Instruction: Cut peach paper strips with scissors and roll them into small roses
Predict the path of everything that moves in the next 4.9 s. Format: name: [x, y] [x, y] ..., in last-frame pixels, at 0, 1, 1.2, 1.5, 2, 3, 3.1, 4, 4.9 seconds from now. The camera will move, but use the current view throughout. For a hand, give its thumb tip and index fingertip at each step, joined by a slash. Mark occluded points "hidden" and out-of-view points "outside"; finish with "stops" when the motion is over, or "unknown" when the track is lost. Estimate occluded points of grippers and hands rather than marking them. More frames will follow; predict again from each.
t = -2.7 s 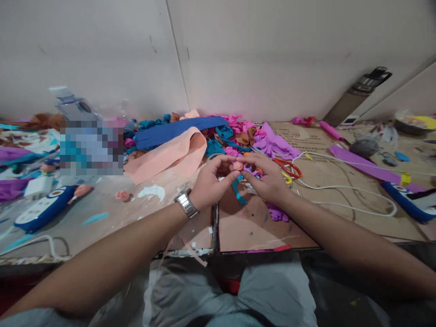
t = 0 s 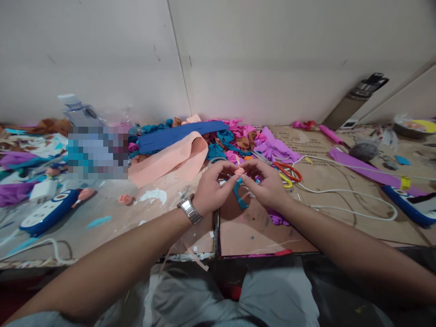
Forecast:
small peach paper rose: [240, 172] [237, 176] [240, 170] [236, 158] [210, 138] [155, 156] [156, 157] [174, 162] [174, 162]
wide peach paper strip: [172, 158] [172, 158] [172, 158] [172, 158] [172, 158] [172, 158] [172, 158] [203, 240] [257, 214]
left hand: [240, 176]/[239, 170] [236, 176]/[236, 170] [234, 176]/[236, 170] [244, 188]/[235, 195] [249, 211]/[236, 213] [245, 216]/[240, 213] [246, 217]/[239, 214] unknown
right hand: [240, 176]/[239, 169] [236, 180]/[235, 176] [238, 174]/[238, 169] [232, 160]/[233, 156] [209, 140]/[208, 136] [166, 161]/[148, 149] [171, 163]/[153, 153] [229, 200]/[222, 207] [257, 173]/[254, 176]

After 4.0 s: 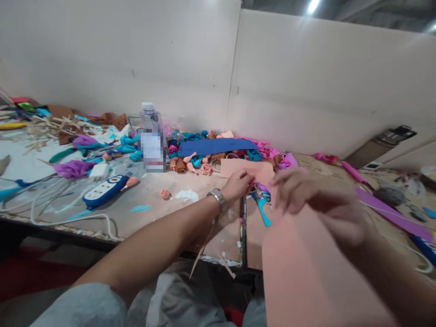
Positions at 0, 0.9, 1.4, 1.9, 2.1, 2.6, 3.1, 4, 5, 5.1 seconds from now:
wide peach paper strip: [293, 232] [282, 232] [281, 234] [288, 209] [293, 197] [293, 200] [299, 196] [276, 186] [270, 202] [269, 202]
right hand: [298, 208]/[290, 213] [289, 192]/[284, 195] [277, 211]/[270, 216] [281, 199]/[281, 198] [288, 183]/[280, 186] [288, 191]/[291, 174] [311, 169]/[296, 170] [315, 170]/[304, 182] [276, 205]/[268, 208] [277, 206]/[269, 208]

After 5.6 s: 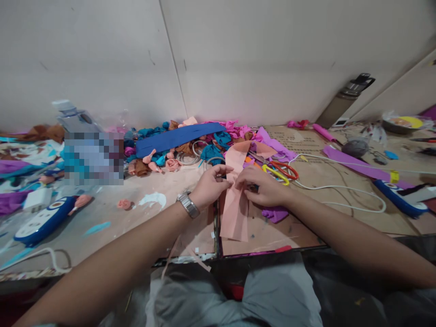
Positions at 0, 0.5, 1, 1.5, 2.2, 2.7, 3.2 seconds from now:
left hand: [233, 183]/[233, 171] [228, 181]/[231, 168] [234, 188]/[241, 163] [227, 173]/[234, 176] [232, 171]/[230, 169] [224, 171]/[225, 169] [231, 170]/[231, 165]
right hand: [250, 191]/[239, 191] [247, 188]/[241, 192] [246, 186]/[240, 191] [241, 184]/[236, 180] [249, 165]/[247, 161] [262, 153]/[262, 153] [264, 160]/[261, 159]

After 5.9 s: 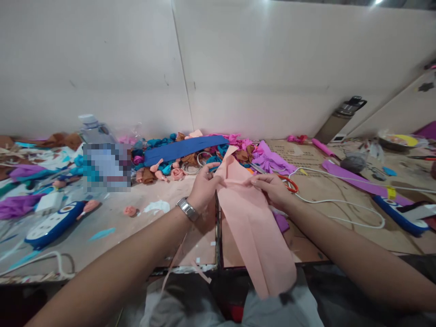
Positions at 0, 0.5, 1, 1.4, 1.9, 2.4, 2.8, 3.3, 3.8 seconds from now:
wide peach paper strip: [251, 216] [243, 218] [243, 218] [250, 215] [243, 213] [233, 190] [234, 175] [235, 240] [225, 268]
left hand: [225, 179]/[221, 166] [225, 184]/[234, 183] [228, 175]/[231, 169] [223, 169]/[229, 166] [205, 158]/[210, 149] unknown
right hand: [251, 183]/[246, 184] [244, 187]/[240, 175] [248, 196]/[239, 172] [252, 196]/[241, 168] [250, 202]/[240, 186] [256, 199]/[247, 186] [291, 190]/[286, 183] [316, 216]/[325, 208] [325, 233]/[333, 221]

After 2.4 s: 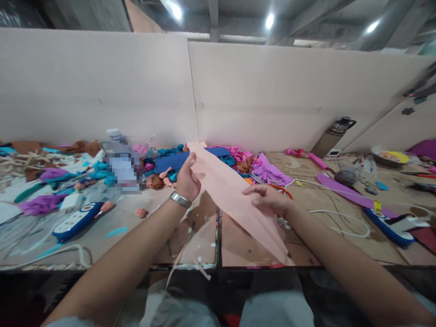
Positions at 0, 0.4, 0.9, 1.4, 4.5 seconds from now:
wide peach paper strip: [233, 197] [234, 184] [233, 241] [224, 265] [229, 235]
right hand: [252, 206]/[245, 195] [284, 199]/[280, 192] [305, 223]/[315, 217] [313, 239]/[322, 229] [307, 242]/[304, 204]

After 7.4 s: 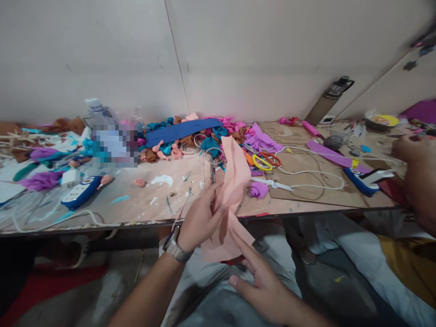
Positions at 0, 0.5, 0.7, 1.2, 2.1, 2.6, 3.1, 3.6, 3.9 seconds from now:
wide peach paper strip: [232, 195] [228, 228] [229, 237] [227, 232] [224, 191] [224, 188] [221, 183] [226, 183] [228, 184]
left hand: [225, 205]/[223, 182] [219, 222]/[220, 210] [221, 232]/[223, 221] [219, 255]/[220, 240] [223, 251]/[223, 228] [219, 251]/[222, 229] [221, 250]/[223, 230] [229, 250]/[228, 230] [231, 250]/[229, 229]
right hand: [231, 279]/[232, 233] [271, 225]/[266, 209] [254, 194]/[249, 183] [233, 154]/[228, 155] [207, 126]/[207, 126] [203, 135]/[202, 122] [233, 132]/[230, 130] [258, 161]/[259, 155] [258, 161]/[260, 151]

